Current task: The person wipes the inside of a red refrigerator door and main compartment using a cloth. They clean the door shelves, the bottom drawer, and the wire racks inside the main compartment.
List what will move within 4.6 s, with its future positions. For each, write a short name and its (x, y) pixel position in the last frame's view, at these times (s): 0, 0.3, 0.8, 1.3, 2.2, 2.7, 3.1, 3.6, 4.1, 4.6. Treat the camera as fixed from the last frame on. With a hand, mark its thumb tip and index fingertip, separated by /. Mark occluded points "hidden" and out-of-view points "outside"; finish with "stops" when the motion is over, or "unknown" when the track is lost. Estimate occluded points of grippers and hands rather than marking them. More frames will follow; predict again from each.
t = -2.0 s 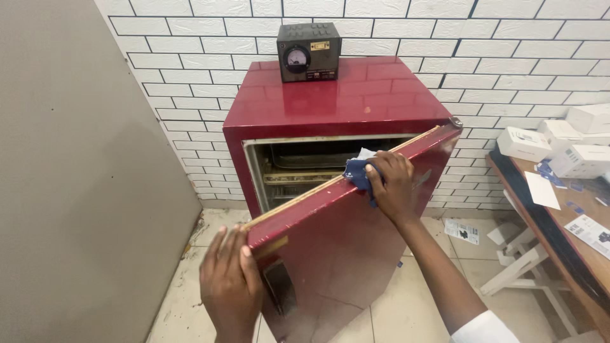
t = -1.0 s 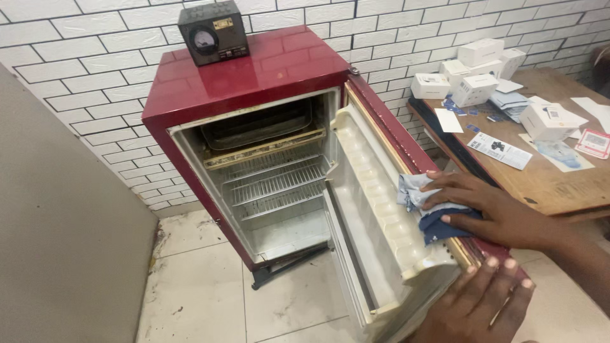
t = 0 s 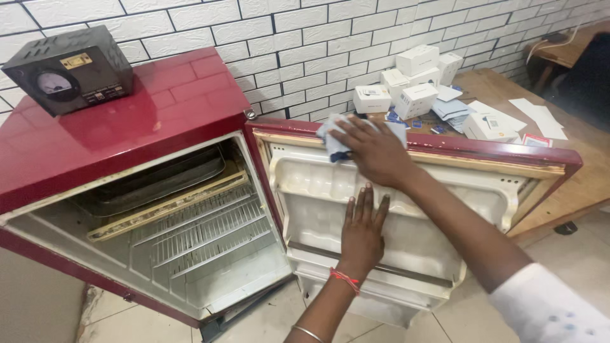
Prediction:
red refrigerator door: (396, 214) (404, 185) (353, 166) (359, 164) (366, 163) (368, 157) (375, 160) (367, 161) (367, 163) (363, 169)
light and dark blue cloth: (345, 136) (276, 136) (430, 80) (413, 93) (368, 142) (330, 178) (334, 165) (390, 133) (364, 147) (386, 130)
left hand: (377, 233)/(386, 194) (405, 199)/(397, 168) (369, 166)/(367, 143) (350, 177)/(347, 150) (300, 195)/(286, 164) (299, 191)/(288, 164) (307, 190)/(290, 164) (331, 189)/(320, 161) (330, 189)/(319, 164) (336, 187)/(317, 167)
right hand: (350, 154)/(335, 128) (269, 149)/(252, 127) (431, 90)/(425, 67) (403, 101)/(408, 90) (372, 153)/(363, 139) (314, 175)/(308, 173) (322, 175)/(315, 157) (387, 143)/(372, 135) (348, 162)/(338, 151) (382, 144)/(370, 132)

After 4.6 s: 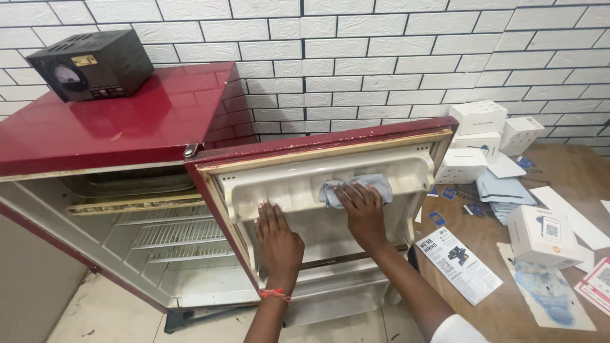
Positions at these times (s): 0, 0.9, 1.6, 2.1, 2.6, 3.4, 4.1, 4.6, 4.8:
red refrigerator door: (324, 224) (325, 220) (327, 216) (321, 216) (328, 217) (333, 220) (342, 218) (342, 217) (346, 215)
light and dark blue cloth: (356, 191) (385, 180) (244, 184) (417, 157) (395, 178) (237, 200) (241, 188) (240, 211) (263, 208)
left hand: (287, 234)/(274, 206) (312, 237)/(319, 201) (327, 232)/(317, 203) (313, 235)/(320, 199) (311, 239)/(319, 201) (245, 249)/(226, 215) (242, 262)/(242, 243) (260, 270)/(260, 258) (271, 268)/(271, 258)
right hand: (349, 204)/(335, 188) (410, 180)/(397, 173) (250, 202)/(232, 187) (421, 168)/(413, 158) (398, 194)/(394, 182) (255, 189)/(253, 179) (222, 200)/(227, 180) (255, 218)/(240, 202) (275, 221)/(261, 207)

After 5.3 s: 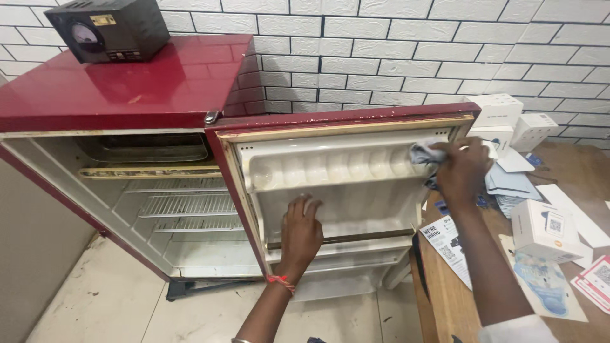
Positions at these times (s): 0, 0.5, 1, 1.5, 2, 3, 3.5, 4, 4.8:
light and dark blue cloth: (431, 156) (401, 189) (394, 197) (259, 217) (400, 197) (314, 226) (334, 232) (332, 227) (386, 200)
left hand: (312, 222)/(320, 201) (305, 223)/(311, 181) (295, 274)/(293, 237) (296, 274)/(291, 250) (293, 278)/(295, 238) (299, 285)/(298, 245) (296, 285)/(297, 243) (294, 283)/(297, 241) (316, 271)/(317, 237)
right hand: (449, 161)/(435, 147) (414, 197)/(406, 186) (393, 197)/(418, 189) (268, 229)/(266, 205) (394, 202)/(406, 191) (316, 243)/(316, 236) (318, 236)/(331, 232) (327, 221)/(334, 218) (376, 197)/(386, 192)

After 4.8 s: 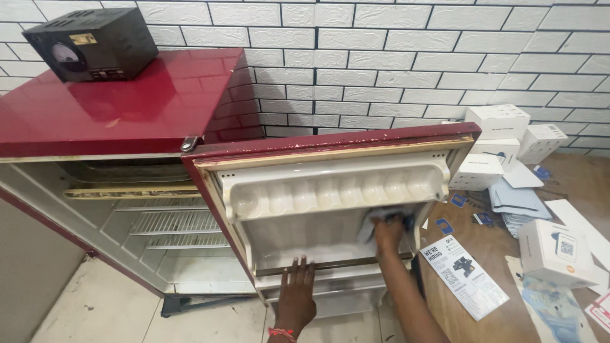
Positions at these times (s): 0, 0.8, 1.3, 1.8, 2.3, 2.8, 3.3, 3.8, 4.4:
red refrigerator door: (329, 221) (326, 222) (333, 227) (329, 232) (333, 256) (341, 282) (333, 282) (338, 266) (344, 287)
light and dark blue cloth: (383, 222) (410, 212) (352, 256) (389, 281) (368, 271) (303, 266) (373, 267) (282, 286) (397, 279)
left hand: (307, 301)/(309, 263) (320, 311)/(318, 265) (328, 314)/(320, 271) (267, 302)/(263, 277) (277, 290)/(271, 279) (266, 286)/(257, 270) (266, 294)/(255, 274) (254, 286)/(253, 265) (297, 279)/(295, 271)
right hand: (372, 219)/(383, 213) (406, 232)/(408, 216) (352, 277)/(351, 258) (386, 298)/(385, 282) (357, 273)/(364, 267) (272, 269)/(283, 270) (364, 271)/(369, 257) (268, 299)/(263, 293) (397, 285)/(394, 272)

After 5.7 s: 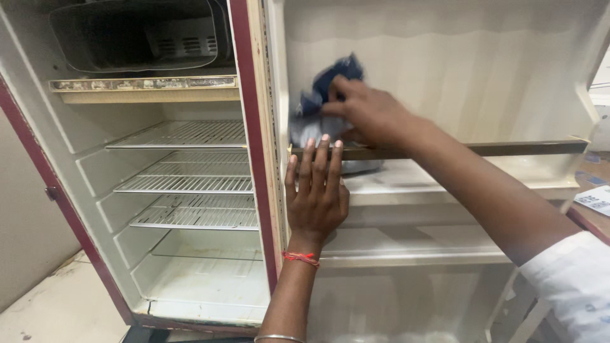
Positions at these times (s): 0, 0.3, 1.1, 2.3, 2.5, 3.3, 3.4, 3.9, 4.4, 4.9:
red refrigerator door: (419, 162) (420, 164) (415, 166) (409, 162) (405, 159) (407, 167) (415, 166) (421, 160) (421, 156) (406, 167)
light and dark blue cloth: (324, 110) (320, 58) hidden (481, 24) (530, 35) (500, 29) (458, 38) (386, 25) (332, 102) (540, 140)
left hand: (333, 180)/(337, 143) (332, 180)/(336, 143) (331, 177)/(335, 143) (413, 172)/(417, 141) (409, 169)/(413, 139) (410, 171)/(415, 139) (412, 171)/(417, 139) (410, 169)/(415, 136) (414, 178)/(415, 147) (384, 221)/(397, 193)
right hand: (344, 134)/(320, 103) (336, 65)/(323, 24) unknown

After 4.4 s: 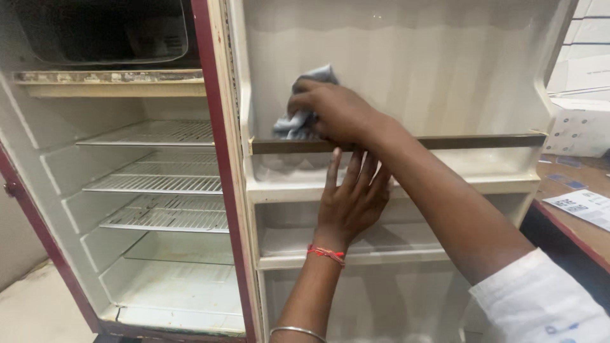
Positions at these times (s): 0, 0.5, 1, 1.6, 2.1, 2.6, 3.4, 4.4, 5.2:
red refrigerator door: (391, 162) (378, 173) (389, 175) (386, 190) (381, 212) (378, 219) (386, 206) (376, 211) (367, 215)
light and dark blue cloth: (303, 107) (505, 147) (339, 157) (516, 185) (294, 194) (396, 224) (310, 211) (386, 186) (318, 189)
left hand: (386, 184)/(385, 153) (358, 228)/(369, 200) (300, 276)/(303, 248) (300, 266)/(306, 240) (290, 272)/(280, 250) (302, 268)/(292, 246) (299, 262)/(276, 237) (297, 266)/(271, 240) (327, 267)/(312, 232)
right hand: (314, 115)/(296, 104) (519, 154)/(526, 135) (321, 167)/(351, 173) (475, 191)/(496, 189) (272, 218)/(289, 186) (389, 245)/(373, 225) (293, 222)/(296, 206) (407, 171)/(403, 163) (311, 213)/(309, 197)

